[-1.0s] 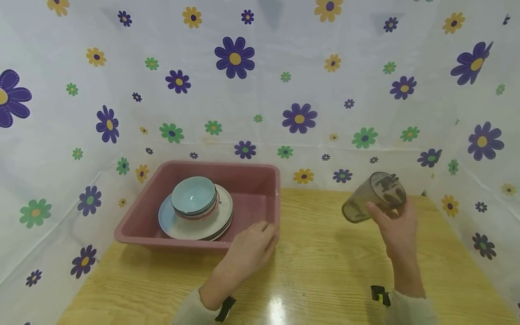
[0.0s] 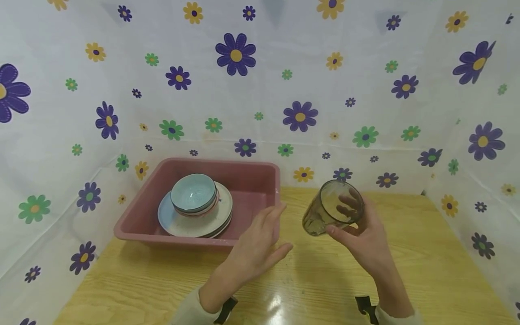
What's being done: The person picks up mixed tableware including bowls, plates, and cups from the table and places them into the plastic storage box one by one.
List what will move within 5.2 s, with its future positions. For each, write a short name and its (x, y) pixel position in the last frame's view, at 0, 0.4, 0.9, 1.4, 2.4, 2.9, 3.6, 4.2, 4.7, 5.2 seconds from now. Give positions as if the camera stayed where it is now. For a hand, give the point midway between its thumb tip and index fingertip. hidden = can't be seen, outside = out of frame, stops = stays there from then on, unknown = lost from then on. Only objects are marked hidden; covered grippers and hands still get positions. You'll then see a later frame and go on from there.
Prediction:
smoky translucent plastic cup: (332, 208) (307, 224) (301, 230) (296, 235) (293, 234) (281, 220) (252, 194) (254, 198) (253, 201) (254, 196)
left hand: (279, 222) (281, 225) (280, 227) (278, 230) (274, 228) (263, 215) (241, 196) (242, 198) (241, 200) (242, 194)
right hand: (325, 204) (299, 220) (293, 226) (291, 228) (288, 228) (285, 221) (283, 212) (271, 217) (269, 218) (267, 220)

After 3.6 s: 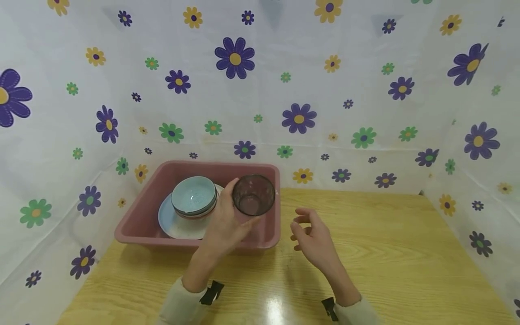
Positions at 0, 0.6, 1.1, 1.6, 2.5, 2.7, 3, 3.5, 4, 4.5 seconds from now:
right hand: (283, 213) (271, 218) (269, 220) stops

